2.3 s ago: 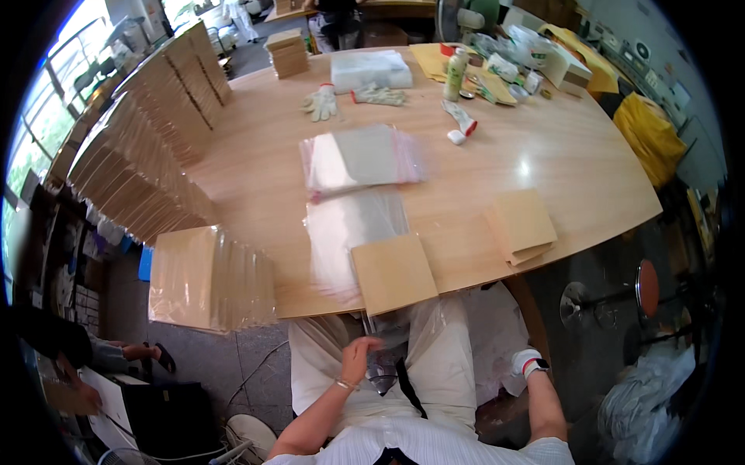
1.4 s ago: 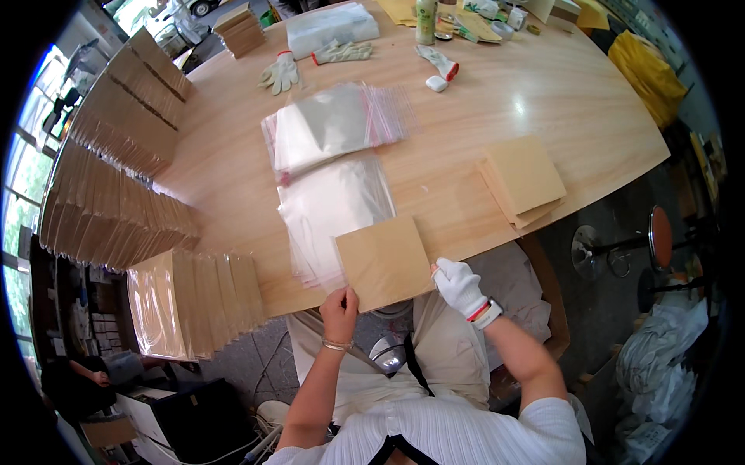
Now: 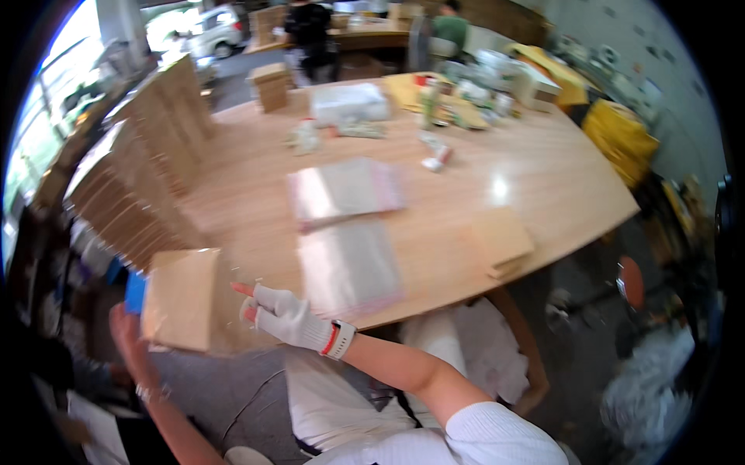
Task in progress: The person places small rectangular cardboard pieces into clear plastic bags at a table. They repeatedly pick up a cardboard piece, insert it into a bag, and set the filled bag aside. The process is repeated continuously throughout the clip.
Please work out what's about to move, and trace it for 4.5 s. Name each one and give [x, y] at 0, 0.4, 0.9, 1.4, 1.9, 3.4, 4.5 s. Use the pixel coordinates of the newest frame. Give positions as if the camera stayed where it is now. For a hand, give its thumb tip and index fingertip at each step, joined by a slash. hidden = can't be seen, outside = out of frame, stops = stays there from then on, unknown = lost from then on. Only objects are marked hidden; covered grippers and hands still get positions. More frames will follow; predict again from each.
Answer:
brown cardboard bundle: [503, 236] [495, 236] [499, 244] [437, 280] [367, 306] [429, 314] [404, 291]
left hand: [141, 327]/[125, 307] [225, 406]/[208, 393] [301, 369]/[293, 358] [409, 298]/[394, 273] [347, 321]/[334, 304] [355, 296]/[353, 294] [360, 305]/[348, 289]
right hand: [265, 311]/[255, 300] [503, 241]/[505, 242] [471, 207]/[478, 213] [402, 268]/[416, 257] [386, 306]/[383, 275] [461, 323]/[456, 309] [434, 302]/[433, 306]

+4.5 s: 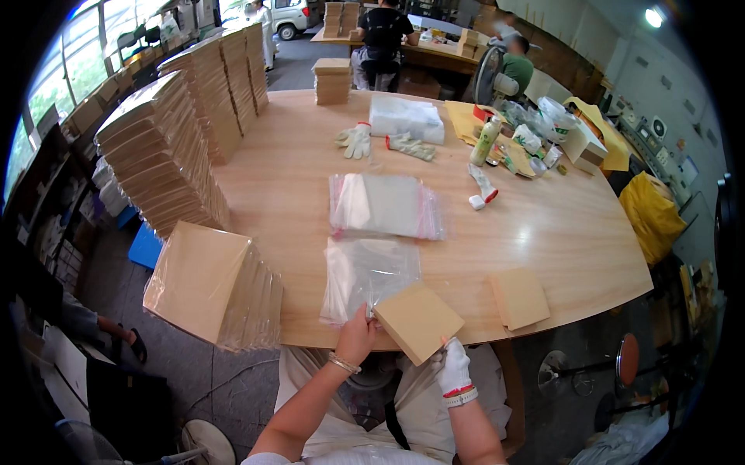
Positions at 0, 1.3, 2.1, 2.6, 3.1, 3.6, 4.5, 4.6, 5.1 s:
brown cardboard bundle: [419, 321] [421, 361] [412, 315] [409, 316] [407, 320] [412, 317] [406, 326] [406, 325] [261, 275]
clear plastic bag: [376, 277] [419, 342] [412, 320] [409, 324] [407, 327] [411, 322] [406, 326] [406, 325] [262, 275]
left hand: [372, 324]/[364, 305] [404, 385]/[404, 381] [401, 382]/[403, 379] [384, 377]/[390, 378] [370, 372]/[385, 375] [377, 368]/[386, 360] [363, 339]/[357, 336] [371, 338]/[363, 331] [209, 319]/[199, 282]
right hand: [446, 338]/[445, 342] [429, 387]/[427, 385] [425, 345]/[423, 343] [416, 384]/[416, 381] [420, 386]/[423, 384] [453, 359]/[457, 350] [440, 342]/[447, 344] [437, 345]/[445, 337] [329, 322]/[324, 289]

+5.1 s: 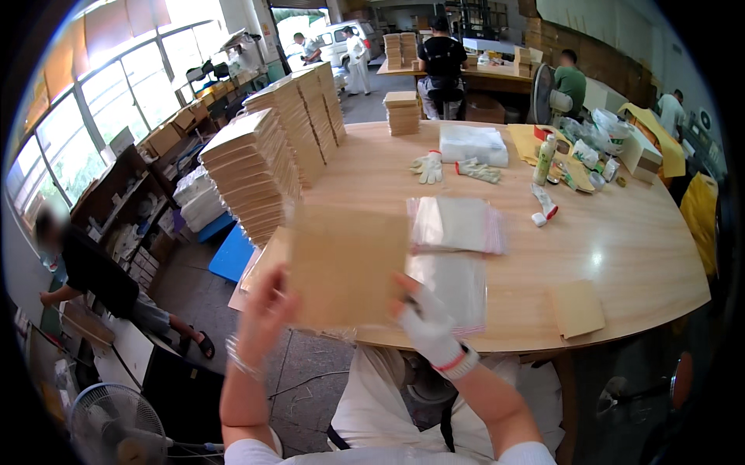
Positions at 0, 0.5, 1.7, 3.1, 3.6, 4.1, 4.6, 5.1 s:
brown cardboard bundle: [347, 265] [283, 259] stops
brown cardboard bundle: [577, 308] [577, 308] [570, 297] [451, 328] [450, 328] [505, 348] [472, 357] [473, 332]
clear plastic bag: [347, 265] [283, 259] stops
left hand: [299, 297]/[294, 270] [217, 259]/[222, 247] [420, 357]/[423, 347] [426, 339]/[420, 321] [424, 338]/[420, 321] [443, 328]/[446, 316] [439, 309]/[439, 306] [428, 309]/[423, 309]
right hand: [399, 309]/[396, 282] [378, 294]/[369, 292] [586, 316]/[587, 310] [478, 333]/[484, 300] [479, 333]/[478, 311] [529, 361]/[526, 350] [507, 361]/[502, 356] [502, 339]/[498, 342]

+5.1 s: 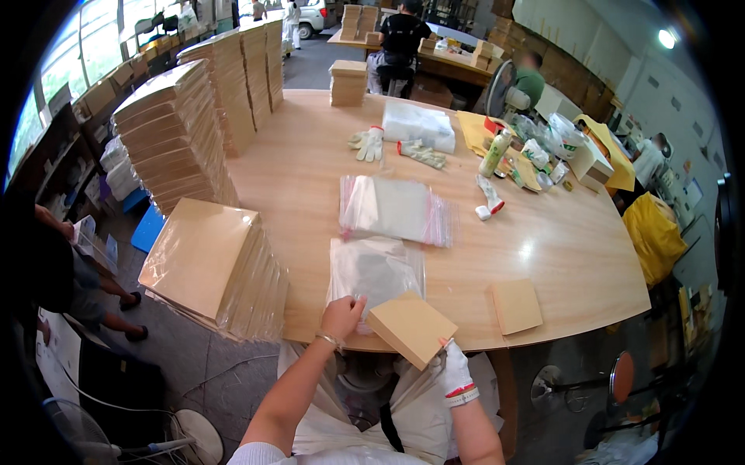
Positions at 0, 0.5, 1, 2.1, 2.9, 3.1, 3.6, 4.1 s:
brown cardboard bundle: [412, 329] [420, 324] [424, 364] [414, 325] stops
clear plastic bag: [377, 278] [381, 281] [418, 345] [414, 329] stops
left hand: [363, 303]/[357, 302] [376, 321]/[371, 310] [409, 380]/[407, 371] [396, 388]/[393, 382] [376, 372]/[373, 369] [370, 376]/[382, 381] [360, 376]/[366, 371] [367, 370]/[369, 365]
right hand: [444, 339]/[440, 341] [446, 342]/[443, 342] [442, 388]/[436, 382] [418, 362]/[413, 362] [444, 365]/[443, 362] [395, 380]/[398, 376] [483, 409]/[486, 406] [447, 374]/[447, 371]

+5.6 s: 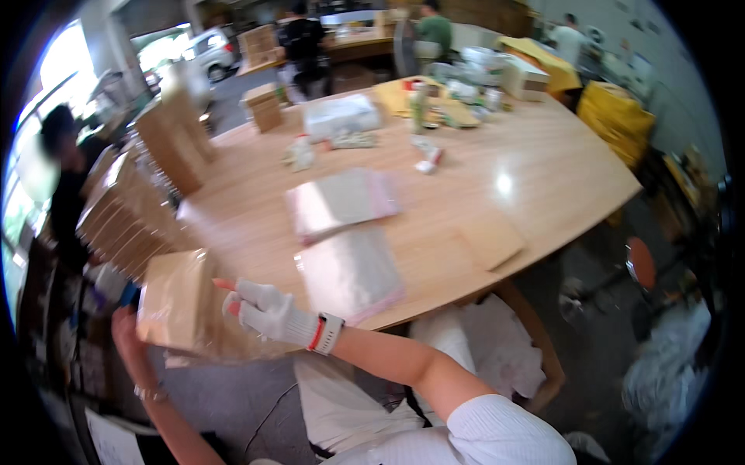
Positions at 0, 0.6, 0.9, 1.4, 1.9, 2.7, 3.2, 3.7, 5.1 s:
brown cardboard bundle: [491, 239] [492, 245] [501, 254] [527, 238] [448, 267] [447, 269] [447, 269] [454, 304] [406, 294]
left hand: [128, 323]/[125, 306] [268, 387]/[262, 378] [360, 368]/[363, 356] [404, 335]/[406, 326] [429, 280]/[418, 259] [430, 284]/[414, 261] [427, 284]/[418, 264] [357, 313]/[354, 305] [360, 307]/[355, 299]
right hand: [241, 310]/[226, 294] [514, 247]/[526, 248] [521, 260]/[531, 266] [546, 242]/[554, 234] [464, 270]/[475, 242] [466, 276]/[474, 239] [472, 276]/[470, 250] [487, 304]/[478, 296] [438, 295]/[436, 296]

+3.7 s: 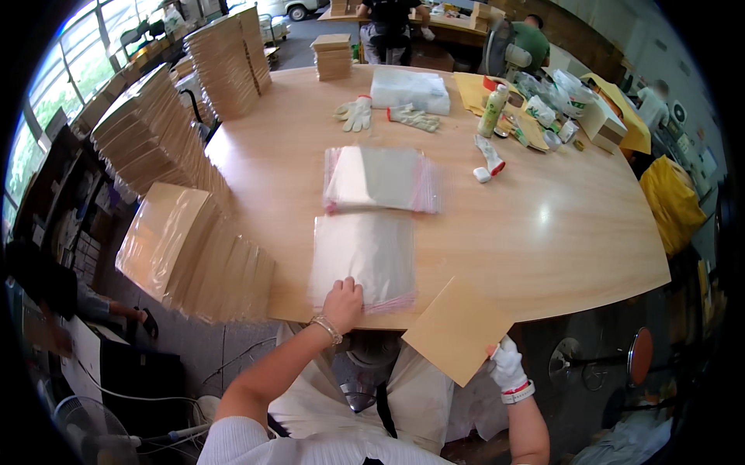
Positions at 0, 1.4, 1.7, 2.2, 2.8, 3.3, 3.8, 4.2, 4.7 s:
brown cardboard bundle: [458, 330] [411, 301] [410, 324] [399, 344] [410, 347] [408, 340] [406, 299] [401, 301] [398, 303]
clear plastic bag: [363, 259] [364, 254] [383, 271] [393, 311] [409, 332] [410, 338] [408, 303] [403, 308] [399, 314]
left hand: [357, 300]/[356, 291] [362, 296]/[360, 285] [376, 322]/[363, 300] [396, 362]/[397, 357] [402, 375]/[404, 368] [398, 374]/[402, 369] [399, 367]/[400, 365] [393, 366]/[390, 353] [368, 364]/[372, 364]
right hand: [490, 344]/[485, 330] [446, 314]/[443, 315] [441, 346]/[436, 343] [424, 369]/[420, 364] [419, 374]/[417, 371] [419, 368]/[417, 367] [419, 327]/[417, 326] [414, 342]/[408, 341] [411, 357]/[414, 353]

